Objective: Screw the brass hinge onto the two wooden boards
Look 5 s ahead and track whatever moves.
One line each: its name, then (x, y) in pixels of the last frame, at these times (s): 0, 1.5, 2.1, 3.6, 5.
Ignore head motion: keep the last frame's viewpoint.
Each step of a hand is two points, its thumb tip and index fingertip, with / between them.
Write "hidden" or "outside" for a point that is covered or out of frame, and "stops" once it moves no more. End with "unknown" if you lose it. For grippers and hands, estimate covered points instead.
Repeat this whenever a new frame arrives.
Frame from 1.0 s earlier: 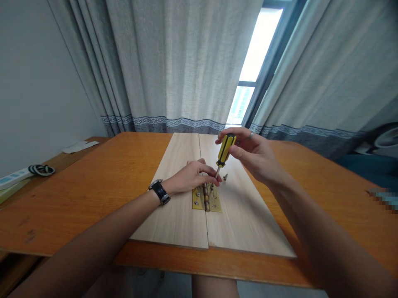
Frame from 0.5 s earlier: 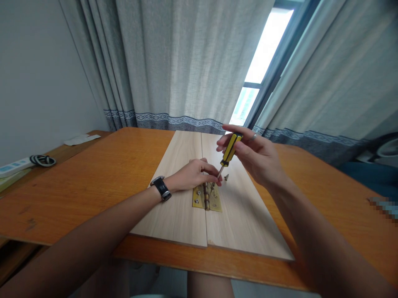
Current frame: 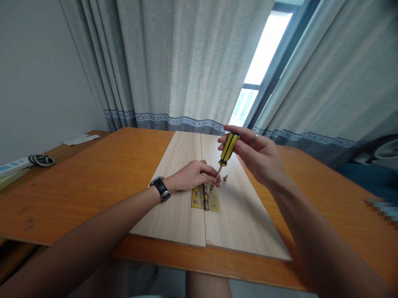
right hand: (238, 142)/(226, 128) (226, 150)/(220, 135) (231, 147)/(219, 140) (237, 146)/(220, 144) (230, 150)/(220, 147)

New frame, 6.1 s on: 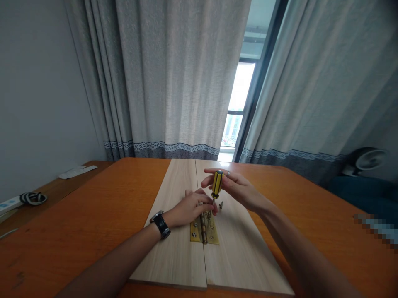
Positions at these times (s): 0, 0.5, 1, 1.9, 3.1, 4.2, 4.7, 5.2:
yellow and black screwdriver: (216, 188) (215, 187) (217, 188) (217, 186) (222, 191) (230, 202) (237, 192) (222, 203)
left hand: (215, 205)/(218, 216) (216, 202)/(218, 211) (217, 202)/(216, 214) (216, 205)/(218, 214) (218, 209)/(219, 219) (198, 196)/(204, 200) (197, 195)/(204, 198) (195, 194)/(202, 196)
right hand: (221, 178)/(206, 173) (218, 182)/(211, 168) (218, 181)/(217, 172) (218, 183)/(214, 172) (222, 193)/(231, 189) (232, 213)/(227, 200) (233, 201)/(245, 197) (219, 209)/(217, 208)

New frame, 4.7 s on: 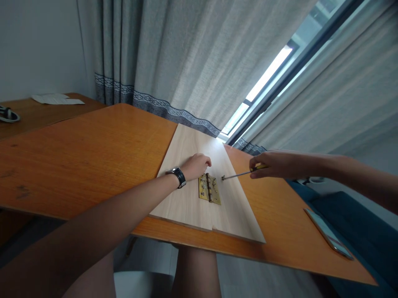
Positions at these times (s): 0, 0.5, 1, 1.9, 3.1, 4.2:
yellow and black screwdriver: (252, 171) (227, 176) (244, 173) (221, 184) (281, 160) (257, 172)
small metal screw: (223, 179) (228, 175) (234, 172) (215, 192) hidden (218, 190)
left hand: (206, 164)/(210, 168) (204, 162)/(210, 166) (207, 164)/(212, 167) (209, 167)/(213, 170) (222, 193)/(220, 196) (221, 196)/(216, 192)
right hand: (247, 177)/(254, 177) (224, 180)/(219, 179) (235, 174)/(235, 175) (219, 193)/(218, 194) (284, 166)/(288, 162) (265, 170)/(266, 156)

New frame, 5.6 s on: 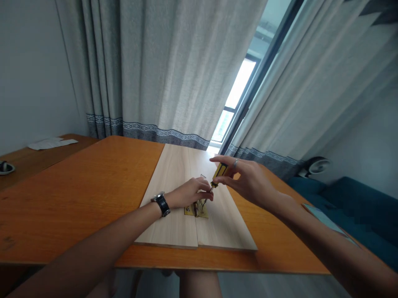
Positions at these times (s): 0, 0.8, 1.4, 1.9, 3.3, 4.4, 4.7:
yellow and black screwdriver: (217, 177) (221, 174) (219, 172) (217, 175) (213, 179) (214, 182) (215, 187)
right hand: (212, 176)/(213, 165) (221, 174)/(209, 161) (219, 170)/(211, 162) (216, 166)/(226, 166) (213, 181)/(207, 172) (216, 182)/(208, 176) (210, 181)/(223, 182)

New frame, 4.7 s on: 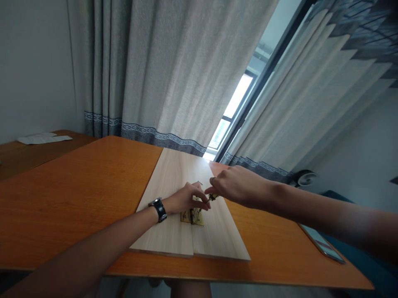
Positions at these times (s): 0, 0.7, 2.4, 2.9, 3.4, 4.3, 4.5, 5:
yellow and black screwdriver: (213, 197) (212, 190) (210, 195) (211, 200) (207, 195) (224, 181) (227, 180) (227, 186)
left hand: (209, 213)/(210, 210) (209, 210)/(204, 209) (209, 209)/(207, 213) (213, 210)/(206, 217) (211, 209)/(207, 216) (196, 187)/(201, 187) (192, 185)/(197, 185) (198, 182)/(198, 184)
right hand: (208, 191)/(220, 192) (217, 187)/(211, 189) (209, 194)/(212, 189) (215, 197)/(209, 196) (212, 198)/(207, 195) (221, 187)/(222, 187) (228, 182)/(227, 185) (229, 187)/(223, 189)

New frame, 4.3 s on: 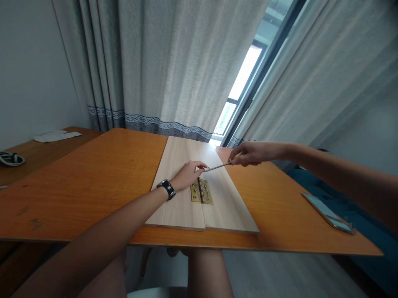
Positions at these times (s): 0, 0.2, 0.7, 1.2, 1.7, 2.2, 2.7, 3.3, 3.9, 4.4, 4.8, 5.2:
yellow and black screwdriver: (231, 163) (235, 162) (235, 168) (232, 169) (231, 170) (229, 171) (230, 171) (233, 169) (239, 194) (241, 187) (230, 179) (233, 179)
small metal screw: (207, 167) (207, 167) (207, 167) (208, 168) (206, 170) (209, 179) (209, 175) (207, 175) (203, 175) (206, 181) (199, 178) hidden
left hand: (203, 170)/(208, 170) (200, 170)/(204, 169) (205, 167)/(205, 168) (211, 172)/(209, 169) (211, 172)/(211, 175) (211, 180)/(209, 180) (207, 176)/(212, 176) (208, 175)/(211, 175) (203, 175)/(204, 176) (206, 180)/(206, 182) (197, 179)/(199, 181) (200, 182)/(203, 186)
right hand: (228, 168)/(229, 169) (236, 164)/(234, 168) (236, 169)/(231, 172) (234, 169)/(228, 172) (232, 170)/(228, 175) (231, 171)/(227, 175) (230, 170)/(228, 176) (234, 169)/(228, 171) (240, 198)/(234, 199) (239, 190)/(233, 191) (228, 181)/(224, 179) (231, 180)/(226, 178)

